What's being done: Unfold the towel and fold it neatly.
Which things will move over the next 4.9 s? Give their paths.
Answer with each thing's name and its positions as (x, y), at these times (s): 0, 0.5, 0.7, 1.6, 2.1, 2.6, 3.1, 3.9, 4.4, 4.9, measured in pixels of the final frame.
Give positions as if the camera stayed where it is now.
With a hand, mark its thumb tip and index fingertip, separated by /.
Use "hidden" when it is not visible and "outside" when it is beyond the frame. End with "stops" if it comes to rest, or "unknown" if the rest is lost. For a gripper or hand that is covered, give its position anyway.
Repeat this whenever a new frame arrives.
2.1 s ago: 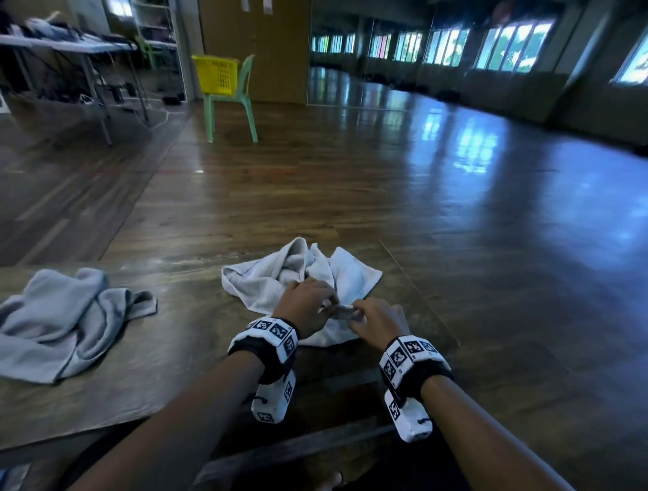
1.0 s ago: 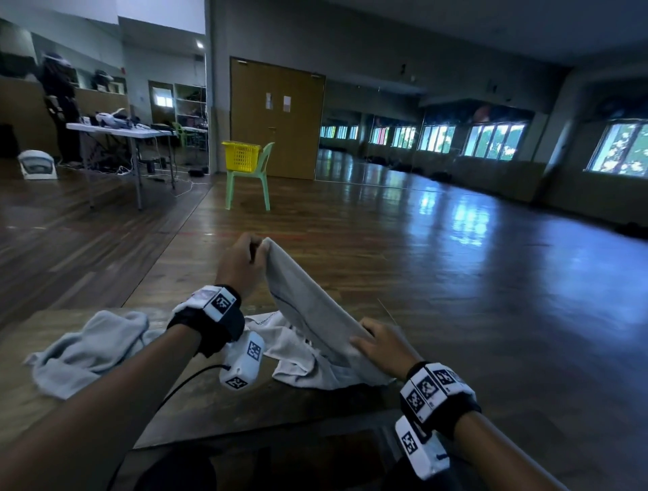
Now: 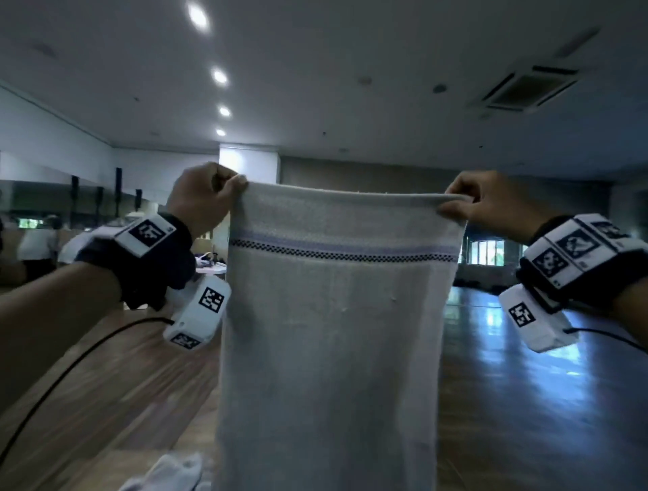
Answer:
white towel with checkered stripe: (334, 339) (293, 307) (288, 354) (272, 365) outside outside outside outside outside outside
left hand: (243, 172)/(240, 183) (202, 141)/(190, 148) (213, 236)/(203, 238) (196, 253)/(188, 252) (186, 435)/(181, 438) outside outside outside outside outside
right hand: (435, 212)/(445, 208) (401, 176)/(407, 175) (376, 258)/(379, 261) (359, 265)/(358, 262) (347, 434)/(346, 436) outside outside outside outside outside

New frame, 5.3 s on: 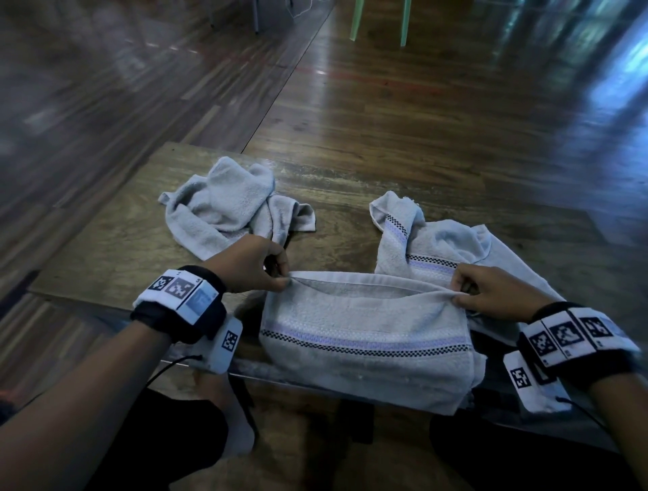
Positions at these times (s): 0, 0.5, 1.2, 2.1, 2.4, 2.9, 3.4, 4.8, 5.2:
white towel with checkered stripe: (370, 336) (369, 335) (370, 341) (469, 364) (432, 291) (418, 299) (383, 309) (365, 305) (366, 306)
left hand: (288, 283)/(285, 279) (285, 275)/(286, 270) (269, 259)/(273, 258) (205, 117)/(192, 118) (256, 89)/(261, 61) (267, 257)/(265, 260) (277, 302)/(277, 302) (291, 258)/(288, 254) (286, 256)/(282, 253)
right hand: (451, 300)/(456, 296) (450, 299)/(454, 297) (485, 298)/(484, 298) outside outside (584, 300)/(601, 310) (485, 330)/(481, 330) (459, 268)/(456, 270) (461, 267)/(453, 266)

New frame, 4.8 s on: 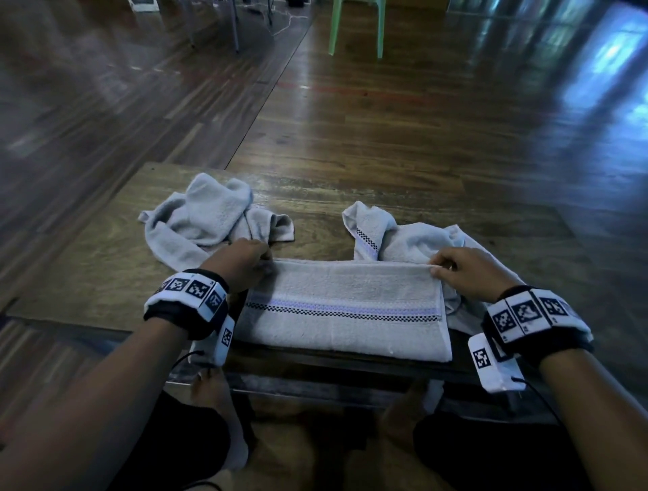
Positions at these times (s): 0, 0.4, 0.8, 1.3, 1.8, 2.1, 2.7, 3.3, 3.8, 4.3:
white towel with checkered stripe: (344, 309) (345, 309) (343, 309) (344, 309) (343, 312) (343, 316) (363, 352) (351, 295) (354, 293) (351, 313)
left hand: (270, 267)/(267, 264) (264, 266)/(261, 263) (267, 266)/(259, 263) (266, 267)/(262, 257) (258, 276)/(251, 269) (253, 284)/(242, 279) (229, 284)/(220, 281) (244, 308)/(249, 295) (262, 328)/(271, 320) (257, 319)/(255, 323)
right hand: (431, 267)/(428, 269) (433, 266)/(427, 265) (431, 267)/(422, 261) (434, 265)/(427, 275) (435, 280)/(431, 274) (440, 295)/(436, 286) (529, 338)/(512, 321) (454, 341)/(448, 333) (434, 359)/(428, 335) (435, 343)/(427, 354)

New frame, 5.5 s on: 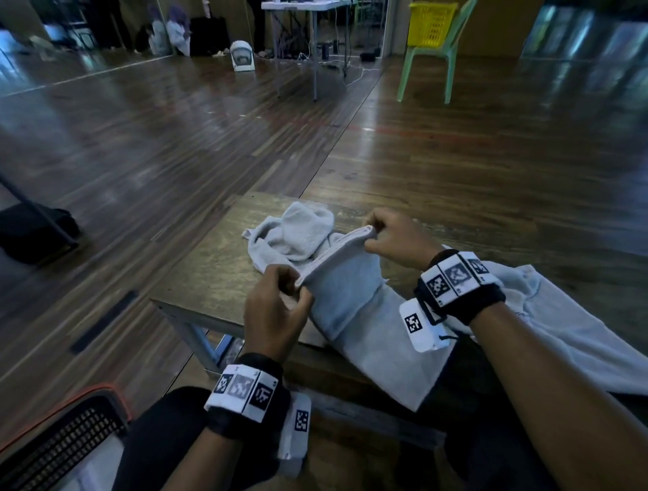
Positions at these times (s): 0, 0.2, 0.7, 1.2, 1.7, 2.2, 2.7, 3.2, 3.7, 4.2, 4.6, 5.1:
white towel with checkered stripe: (370, 314) (379, 326) (400, 335) (395, 337) (400, 338) (410, 348) (418, 365) (430, 378) stops
left hand: (304, 291)/(297, 279) (339, 299)/(336, 288) (375, 362)/(380, 341) (399, 404)/(406, 389) (430, 400)/(427, 384) (406, 333)/(412, 314) (395, 337)/(384, 340) (400, 331)/(405, 324) (394, 325)/(397, 322) (396, 324)/(398, 317) (395, 318)/(395, 310) (424, 365)/(419, 359)
right hand: (366, 244)/(369, 238) (394, 250)/(390, 245) (426, 297)/(422, 298) (448, 330)/(444, 326) (467, 326)/(451, 334) (446, 361)/(424, 350) (422, 337)/(397, 319) (451, 343)/(451, 323) (458, 337)/(459, 331) (464, 342)/(454, 334) (462, 329)/(458, 327) (457, 352)/(449, 344)

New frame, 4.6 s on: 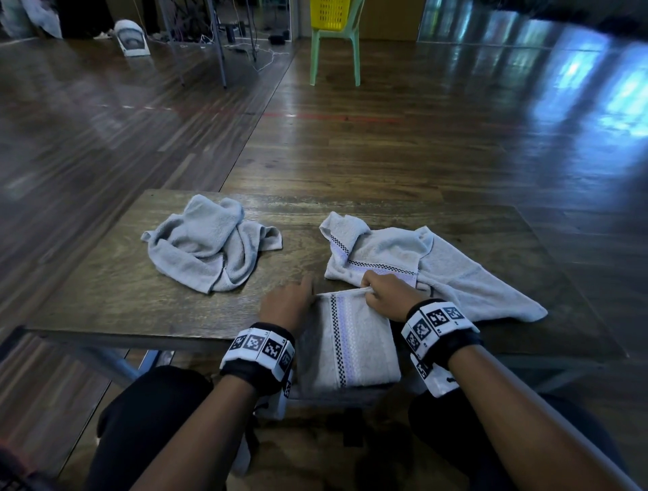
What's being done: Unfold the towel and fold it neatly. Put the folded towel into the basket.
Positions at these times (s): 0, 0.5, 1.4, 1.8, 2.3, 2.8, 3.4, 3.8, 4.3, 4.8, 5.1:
white towel with checkered stripe: (349, 339) (348, 341) (346, 334) (345, 335) (344, 350) (261, 380) outside outside outside outside outside
left hand: (308, 295)/(308, 288) (337, 333)/(334, 329) (297, 310)/(290, 297) (307, 328)/(296, 341) (319, 333)/(313, 335) (211, 363)/(222, 355) outside unknown
right hand: (369, 294)/(366, 292) (366, 314)/(359, 309) (375, 308)/(383, 293) (369, 316)/(386, 331) (370, 335)/(365, 334) (301, 340)/(297, 343) outside outside outside outside outside

